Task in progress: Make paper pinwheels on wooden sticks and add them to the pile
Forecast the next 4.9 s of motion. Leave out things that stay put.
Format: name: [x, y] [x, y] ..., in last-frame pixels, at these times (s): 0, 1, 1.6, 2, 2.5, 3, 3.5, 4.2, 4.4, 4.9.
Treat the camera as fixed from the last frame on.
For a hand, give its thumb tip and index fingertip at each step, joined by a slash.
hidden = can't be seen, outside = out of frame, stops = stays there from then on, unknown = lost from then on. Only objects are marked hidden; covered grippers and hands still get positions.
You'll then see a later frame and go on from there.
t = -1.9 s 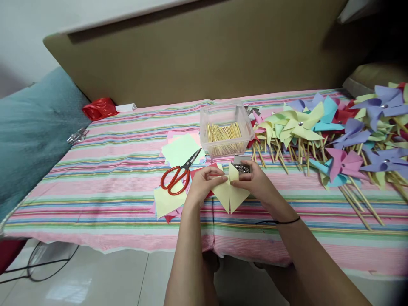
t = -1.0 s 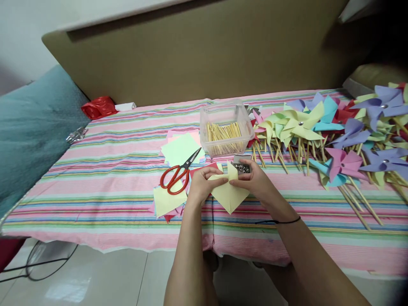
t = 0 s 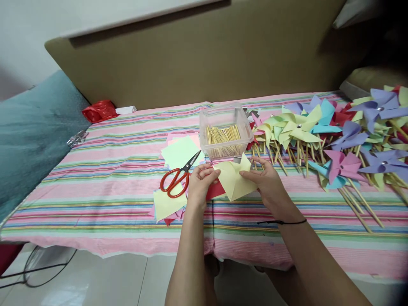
yellow paper pinwheel: [235, 178] [236, 172] [235, 176] [238, 174] [236, 175] [234, 177] [232, 176] [234, 177] [234, 179] [218, 171]
left hand: [219, 169]/[211, 166] [229, 167]/[224, 167] [235, 174]/[221, 171] [227, 166]/[229, 169] [236, 173]/[222, 173] [235, 172]/[213, 171] [231, 171]/[208, 172] [233, 172]/[212, 171] [234, 174]/[213, 170] [216, 167]/[200, 167]
right hand: [239, 171]/[251, 158] [242, 166]/[256, 153] [238, 169]/[252, 153] [242, 166]/[257, 155] [239, 169]/[254, 154] [237, 171]/[250, 156] [236, 169]/[248, 155] [236, 170]/[250, 156] [237, 172]/[250, 157] [253, 166]/[245, 158]

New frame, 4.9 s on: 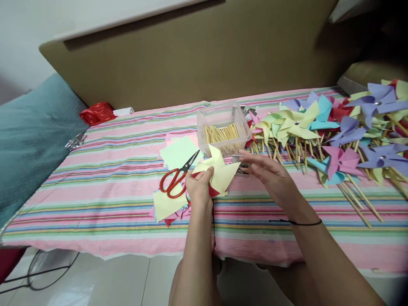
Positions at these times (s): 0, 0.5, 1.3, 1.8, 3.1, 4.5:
yellow paper pinwheel: [217, 170] [214, 171] [222, 171] [223, 171] stops
left hand: [214, 166]/[199, 167] [212, 168]/[201, 175] [221, 170]/[203, 172] stops
right hand: [251, 164]/[243, 156] [223, 181]/[222, 180] [227, 172]/[228, 172] [228, 171]/[229, 172] [226, 171]/[244, 160] [240, 166]/[240, 172]

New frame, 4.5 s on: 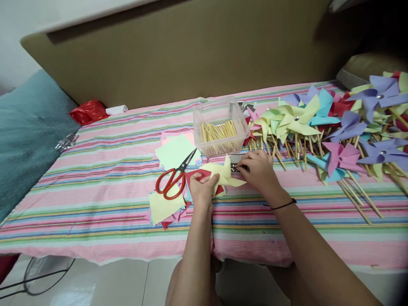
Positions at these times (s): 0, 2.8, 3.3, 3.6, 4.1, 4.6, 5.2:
metal thumbtack: hidden hidden [250, 165] [224, 176] stops

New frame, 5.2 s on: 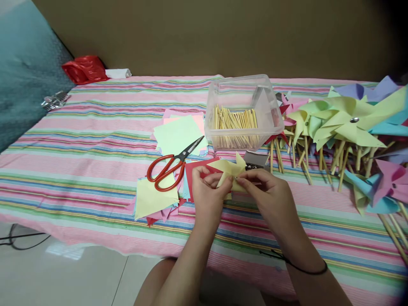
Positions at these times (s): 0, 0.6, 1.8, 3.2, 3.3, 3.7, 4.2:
yellow paper pinwheel: [231, 174] [232, 174] [238, 178] [239, 176] [238, 175] [236, 175] [214, 165]
left hand: [234, 174]/[209, 173] [234, 174]/[208, 174] [240, 181]/[216, 171] [241, 176]/[212, 162] [238, 174]/[210, 162] [241, 177]/[214, 161] [210, 161]/[196, 155]
right hand: [239, 178]/[238, 180] [238, 178]/[238, 181] [239, 180]/[240, 182] [245, 173]/[257, 156] [244, 175]/[256, 155] [238, 184]/[254, 156] [268, 148]/[269, 145]

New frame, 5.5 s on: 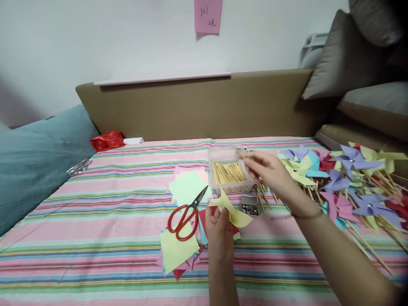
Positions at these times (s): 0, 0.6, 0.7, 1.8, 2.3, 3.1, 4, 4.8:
yellow paper pinwheel: [228, 210] [251, 225] [256, 230] [246, 246] [247, 249] [247, 248] [247, 253] [224, 212]
wooden stick: [241, 156] [260, 213] [264, 218] [264, 232] [265, 232] [266, 233] [268, 240] [255, 230]
left hand: [226, 205]/[216, 197] [248, 216]/[230, 205] [252, 221]/[229, 207] [239, 224]/[229, 223] [242, 231]/[231, 223] [240, 228]/[231, 227] [239, 233]/[224, 215] [225, 209]/[209, 213]
right hand: [243, 162]/[237, 163] [267, 218]/[260, 226] [270, 222]/[259, 223] [273, 236]/[266, 242] [274, 236]/[266, 237] [272, 237]/[269, 241] [273, 241]/[271, 251] [265, 236]/[261, 240]

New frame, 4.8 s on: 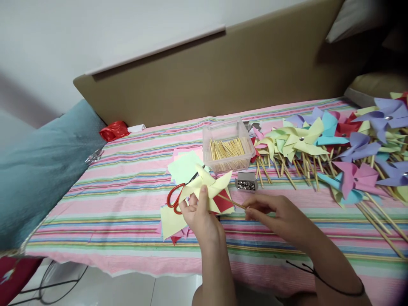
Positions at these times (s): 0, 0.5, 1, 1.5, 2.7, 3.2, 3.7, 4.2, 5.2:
yellow paper pinwheel: [207, 188] [216, 170] [242, 147] outside [407, 164] stops
metal thumbtack: hidden [216, 169] [243, 147] outside hidden hidden hidden hidden hidden
wooden stick: [235, 204] [244, 192] [270, 176] outside outside hidden hidden hidden hidden
red paper square: [222, 201] [222, 201] [222, 201] [222, 201] [222, 201] [222, 201] [210, 199] [209, 200] [245, 178]
left hand: [205, 185]/[192, 190] [191, 178]/[198, 179] [214, 182]/[213, 184] [217, 187]/[214, 186] [213, 195]/[211, 191] [196, 199]/[198, 195] [187, 198]/[188, 190] [186, 198]/[184, 193] [220, 204]/[220, 193]
right hand: [246, 209]/[243, 213] [261, 203]/[261, 212] [284, 192]/[283, 197] outside outside outside [215, 217]/[208, 205] [216, 205]/[216, 209] [250, 183]/[259, 179]

